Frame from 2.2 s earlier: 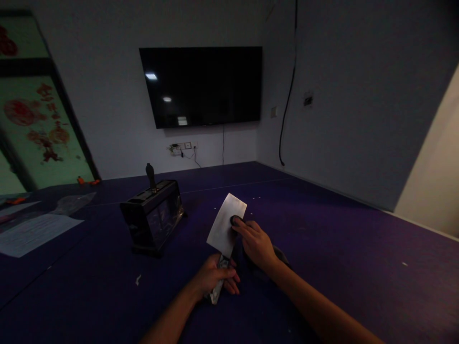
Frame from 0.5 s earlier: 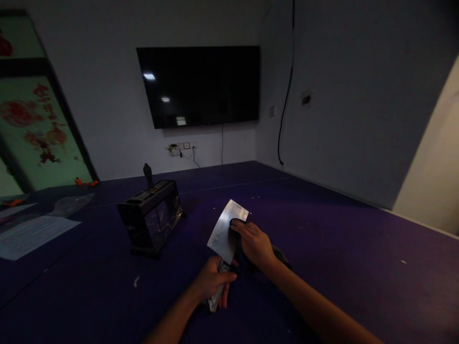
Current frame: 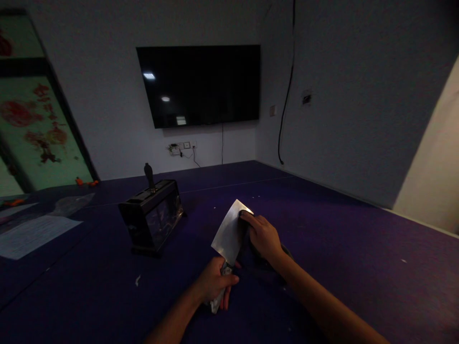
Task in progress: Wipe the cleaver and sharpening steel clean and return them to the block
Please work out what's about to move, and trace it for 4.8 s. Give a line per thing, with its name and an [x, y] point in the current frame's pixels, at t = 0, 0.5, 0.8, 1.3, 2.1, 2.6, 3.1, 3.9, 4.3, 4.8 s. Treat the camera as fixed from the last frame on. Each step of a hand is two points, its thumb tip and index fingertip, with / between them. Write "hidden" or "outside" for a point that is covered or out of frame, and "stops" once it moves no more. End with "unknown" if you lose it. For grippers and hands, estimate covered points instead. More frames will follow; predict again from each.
dark cleaning cloth: [252, 253] [246, 257] [252, 254] [246, 258] [249, 257] [249, 256] [249, 256] [251, 256] [247, 259] [246, 260]
left hand: [240, 279]/[239, 267] [238, 277]/[237, 265] [239, 279]/[237, 265] [238, 276]/[233, 271] [238, 279]/[236, 258] [239, 279]/[238, 260] [238, 280]/[236, 258] [239, 283]/[237, 266] [238, 280]/[237, 269] [237, 279]/[234, 270]
right hand: [253, 228]/[240, 218] [246, 235]/[232, 232] [251, 230]/[239, 223] [245, 236]/[233, 232] [249, 233]/[237, 227] [249, 232]/[237, 229] [249, 233]/[238, 230] [252, 231]/[240, 226] [246, 236]/[235, 235] [245, 237]/[235, 235]

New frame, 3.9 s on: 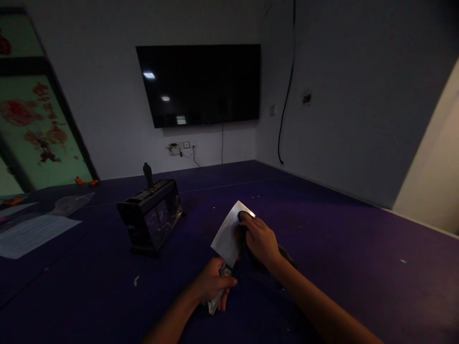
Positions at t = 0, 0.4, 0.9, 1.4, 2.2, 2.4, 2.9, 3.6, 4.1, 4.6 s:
right hand: [251, 231]/[240, 226] [245, 236]/[234, 235] [244, 237]/[234, 236] [251, 231]/[240, 229] [254, 227]/[243, 224] [250, 231]/[240, 230] [248, 234]/[238, 235] [246, 235]/[236, 237] [255, 226]/[246, 223] [253, 229]/[243, 226]

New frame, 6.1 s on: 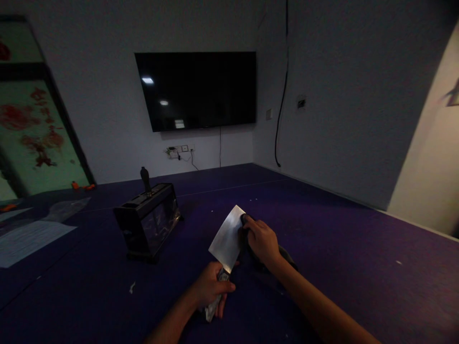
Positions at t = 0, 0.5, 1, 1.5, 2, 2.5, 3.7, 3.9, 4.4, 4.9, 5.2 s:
steel cleaver: [225, 251] [222, 250] [225, 251] [222, 249] [223, 249] [224, 251] [223, 250] [222, 249] [221, 238] [220, 238] [217, 247]
dark cleaning cloth: [252, 257] [242, 267] [250, 258] [242, 266] [244, 265] [248, 258] [243, 264] [242, 265] [240, 272] stops
left hand: [236, 289]/[236, 265] [234, 285]/[234, 279] [236, 289]/[235, 265] [233, 284]/[231, 277] [236, 285]/[233, 277] [236, 286]/[234, 266] [234, 285]/[234, 273] [234, 284]/[233, 278] [233, 282]/[231, 288] [234, 282]/[231, 282] [235, 283]/[232, 281]
right hand: [252, 231]/[243, 228] [241, 243]/[232, 244] [251, 232]/[241, 229] [241, 242]/[232, 244] [243, 239]/[234, 242] [248, 234]/[239, 232] [242, 242]/[232, 242] [240, 245]/[231, 246] [232, 263]/[223, 266] [234, 259]/[225, 264] [236, 253]/[227, 257]

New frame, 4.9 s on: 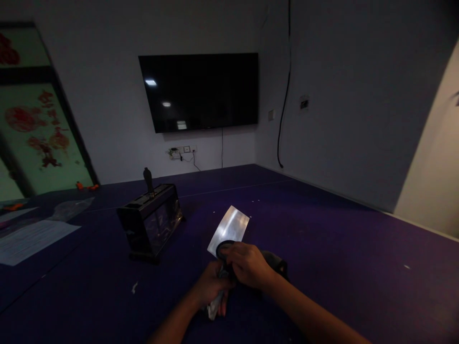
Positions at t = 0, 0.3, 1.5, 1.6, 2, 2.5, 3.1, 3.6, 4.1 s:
steel cleaver: [222, 240] [219, 249] [221, 242] [221, 242] [229, 238] [230, 239] [228, 254] [225, 252] [225, 251]
left hand: [236, 284]/[233, 285] [237, 285]/[234, 283] [235, 284]/[229, 297] [235, 283]/[230, 296] [238, 290]/[238, 288] [237, 290]/[238, 284] [239, 291]/[239, 277] [239, 291]/[237, 291] [241, 292]/[239, 288]
right hand: [236, 261]/[227, 266] [238, 255]/[229, 259] [233, 264]/[225, 270] [231, 265]/[224, 270] [230, 263]/[221, 268] [229, 267]/[219, 273] [243, 243]/[231, 243] [234, 253]/[223, 257] [231, 254]/[222, 258]

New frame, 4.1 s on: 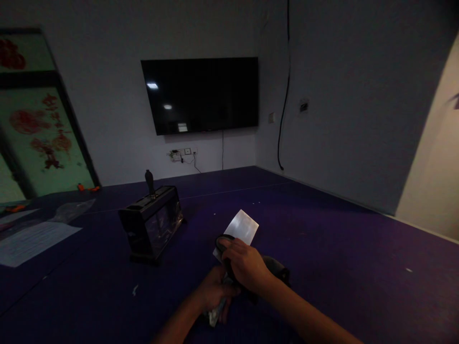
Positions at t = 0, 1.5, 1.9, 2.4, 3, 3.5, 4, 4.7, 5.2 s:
left hand: [242, 295]/[240, 290] [243, 293]/[238, 297] [241, 291]/[236, 278] [240, 294]/[239, 287] [242, 294]/[238, 296] [242, 294]/[237, 294] stops
right hand: [232, 257]/[222, 261] [236, 257]/[224, 260] [239, 255]/[225, 252] [235, 261]/[221, 262] [235, 258]/[222, 258] [238, 254]/[226, 253] [232, 260]/[222, 264] [232, 261]/[221, 264] [239, 251]/[230, 256]

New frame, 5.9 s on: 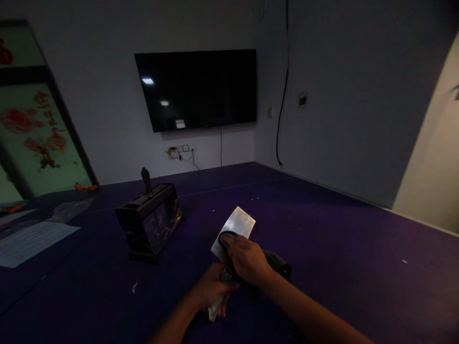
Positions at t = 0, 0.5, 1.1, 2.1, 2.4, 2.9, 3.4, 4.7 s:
dark cleaning cloth: [239, 273] [239, 275] [240, 274] [243, 264] [243, 266] [243, 268] stops
left hand: [241, 289]/[237, 289] [241, 288]/[238, 289] [241, 289]/[238, 285] [228, 260]/[241, 277] [233, 273]/[235, 263] [237, 283]/[236, 274] [237, 288]/[236, 288] [236, 287]/[237, 277]
right hand: [234, 253]/[227, 258] [233, 255]/[226, 260] [235, 256]/[225, 260] [242, 243]/[230, 239] [241, 244]/[229, 241] [240, 246]/[228, 243] [239, 248]/[226, 247] [239, 249]/[226, 246]

